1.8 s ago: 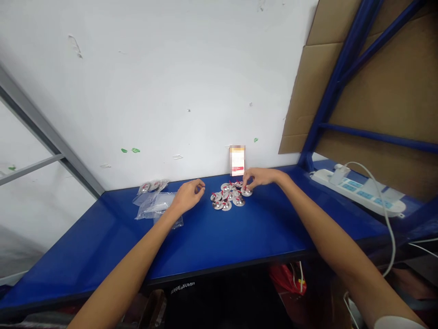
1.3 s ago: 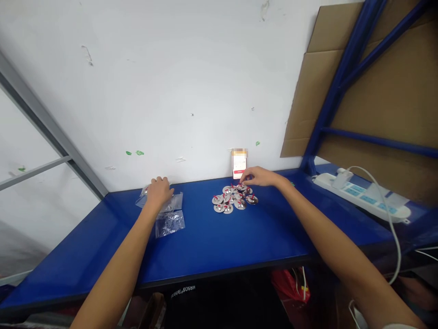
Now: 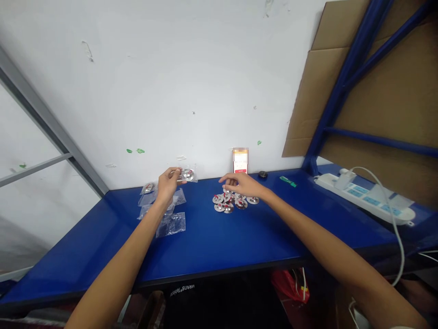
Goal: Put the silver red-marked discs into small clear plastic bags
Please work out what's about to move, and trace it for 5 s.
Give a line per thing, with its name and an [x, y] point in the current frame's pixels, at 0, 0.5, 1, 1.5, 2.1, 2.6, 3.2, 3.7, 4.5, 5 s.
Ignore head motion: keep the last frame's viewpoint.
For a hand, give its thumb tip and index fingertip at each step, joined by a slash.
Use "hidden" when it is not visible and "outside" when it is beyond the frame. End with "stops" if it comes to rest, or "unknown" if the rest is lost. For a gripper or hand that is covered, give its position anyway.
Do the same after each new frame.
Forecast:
small clear plastic bag: [187, 175] [208, 186] [174, 192] [166, 206] stops
silver red-marked disc: [188, 174] [214, 190] [216, 187] [220, 185] [237, 180] [239, 187] hidden hidden hidden hidden
left hand: [182, 169]/[183, 171] [205, 177]/[207, 178] [175, 176]/[177, 181] [200, 186]/[205, 181] [208, 191]/[209, 194] [209, 193]/[216, 195] [183, 181]/[187, 181] [184, 201]/[188, 207] [160, 181]/[160, 179] [163, 189]/[163, 187]
right hand: [223, 188]/[220, 185] [211, 187]/[210, 185] [214, 188]/[214, 188] [216, 185]/[218, 185] [234, 183]/[235, 178] [239, 188]/[235, 184] [238, 184]/[236, 185] [244, 183]/[236, 186] [242, 179]/[236, 181] [242, 178]/[235, 181]

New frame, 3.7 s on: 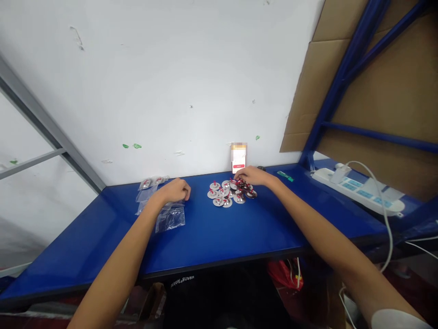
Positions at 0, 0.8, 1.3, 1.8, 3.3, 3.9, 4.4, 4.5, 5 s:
small clear plastic bag: [162, 181] [160, 180] [163, 180] [159, 180] [207, 180] [206, 182] stops
silver red-marked disc: [161, 181] [162, 180] [163, 180] [159, 178] [204, 178] [203, 179] [202, 183] [201, 183] [210, 190]
left hand: [182, 196]/[187, 202] [157, 176]/[158, 174] [161, 185]/[161, 183] [157, 172]/[157, 172] [201, 172]/[204, 171] [200, 170]/[203, 171] [201, 172]/[203, 174] [200, 172]/[202, 175] [197, 168]/[200, 169]
right hand: [242, 177]/[234, 181] [240, 173]/[233, 176] [240, 173]/[233, 175] [240, 173]/[233, 176] [211, 186]/[208, 186] [212, 190]/[209, 187] [213, 196]/[205, 192] [211, 195]/[205, 193] [206, 196]/[204, 196]

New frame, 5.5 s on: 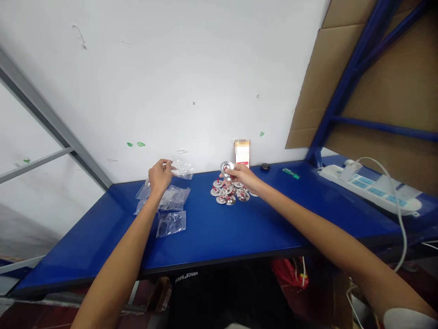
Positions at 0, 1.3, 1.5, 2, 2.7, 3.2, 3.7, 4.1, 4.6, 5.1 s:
small clear plastic bag: [181, 169] [173, 195] stops
small clear plastic bag: [146, 186] [146, 186] [146, 186] [146, 186] [157, 179] [163, 175] [170, 169] [178, 162] [206, 170] [218, 172]
silver red-marked disc: [227, 168] [225, 181] [227, 182] [230, 182] hidden hidden hidden hidden hidden hidden
silver red-marked disc: [152, 181] [152, 181] [152, 181] [152, 181] hidden hidden hidden [180, 166] [211, 174] [220, 182]
left hand: [171, 162]/[173, 163] [218, 183]/[217, 179] [213, 183]/[212, 185] [215, 200]/[213, 203] [160, 179]/[156, 176] [153, 177]/[151, 178] unknown
right hand: [223, 171]/[222, 172] [217, 187]/[225, 190] [222, 183]/[220, 182] [230, 183]/[225, 179] [230, 180]/[228, 179] [232, 177]/[228, 178] [230, 176]/[226, 177] [226, 177]/[222, 176] [216, 174]/[218, 180] [226, 166]/[227, 170]

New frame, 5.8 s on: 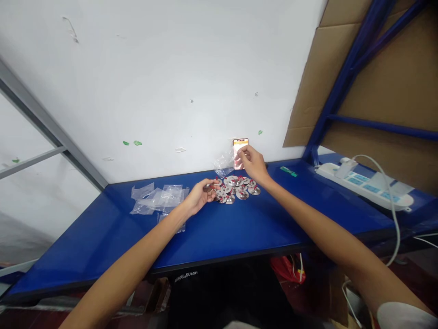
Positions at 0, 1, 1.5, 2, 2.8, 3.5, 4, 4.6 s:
small clear plastic bag: [224, 164] [227, 162] [226, 165] [226, 164] [226, 163] [222, 165] [213, 171] [179, 180]
silver red-marked disc: [213, 187] [215, 184] [212, 186] [204, 183] [216, 185] hidden hidden hidden
left hand: [214, 182]/[219, 183] [219, 183]/[215, 184] [219, 186]/[215, 185] [203, 175]/[211, 180] [223, 185]/[223, 180] [216, 178]/[219, 175] [213, 172]/[209, 177] [180, 171]/[175, 173]
right hand: [237, 149]/[239, 156] [239, 149]/[241, 155] [237, 152]/[238, 158] [237, 151]/[238, 157] [238, 150]/[240, 156] [229, 157]/[231, 161] [220, 169]/[224, 168] [223, 174]/[222, 172]

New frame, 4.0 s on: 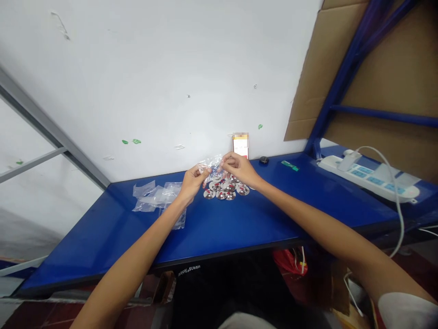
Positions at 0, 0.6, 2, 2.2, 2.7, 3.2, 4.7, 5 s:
small clear plastic bag: [211, 167] [179, 177] [168, 181] stops
silver red-marked disc: [209, 194] [209, 194] [210, 191] [212, 184] [218, 178] [214, 174] [234, 165] [232, 165]
left hand: [212, 169]/[209, 173] [180, 168]/[175, 170] [209, 192]/[207, 193] [209, 186]/[207, 186] [217, 178]/[213, 178] [211, 170]/[211, 171] [200, 179]/[195, 184] [203, 181]/[199, 186]
right hand: [219, 165]/[223, 164] [222, 170]/[222, 168] [221, 187]/[221, 186] [216, 188]/[212, 180] [214, 182]/[213, 179] [212, 178]/[214, 178] [235, 162]/[234, 162] [234, 162]/[235, 161]

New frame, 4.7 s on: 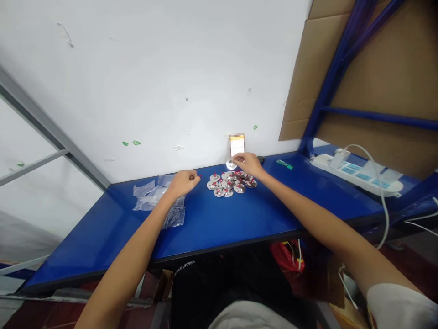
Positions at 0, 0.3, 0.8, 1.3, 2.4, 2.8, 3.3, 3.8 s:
silver red-marked disc: [231, 164] [229, 164] [224, 170] [221, 169] hidden hidden hidden hidden
silver red-marked disc: [211, 185] [211, 185] [211, 185] [211, 185] [209, 182] [208, 177] [216, 169] [222, 167]
left hand: [198, 178]/[193, 183] [201, 180]/[197, 185] [202, 180]/[199, 185] [192, 195]/[191, 196] [202, 182]/[201, 184] [210, 178]/[210, 180] [202, 184]/[202, 186] [196, 186]/[198, 187]
right hand: [232, 161]/[231, 161] [231, 162]/[232, 161] [226, 168]/[224, 163] [222, 174]/[218, 174] [214, 179]/[213, 182] [212, 175]/[211, 176] [219, 168]/[216, 168] [228, 165]/[226, 160]

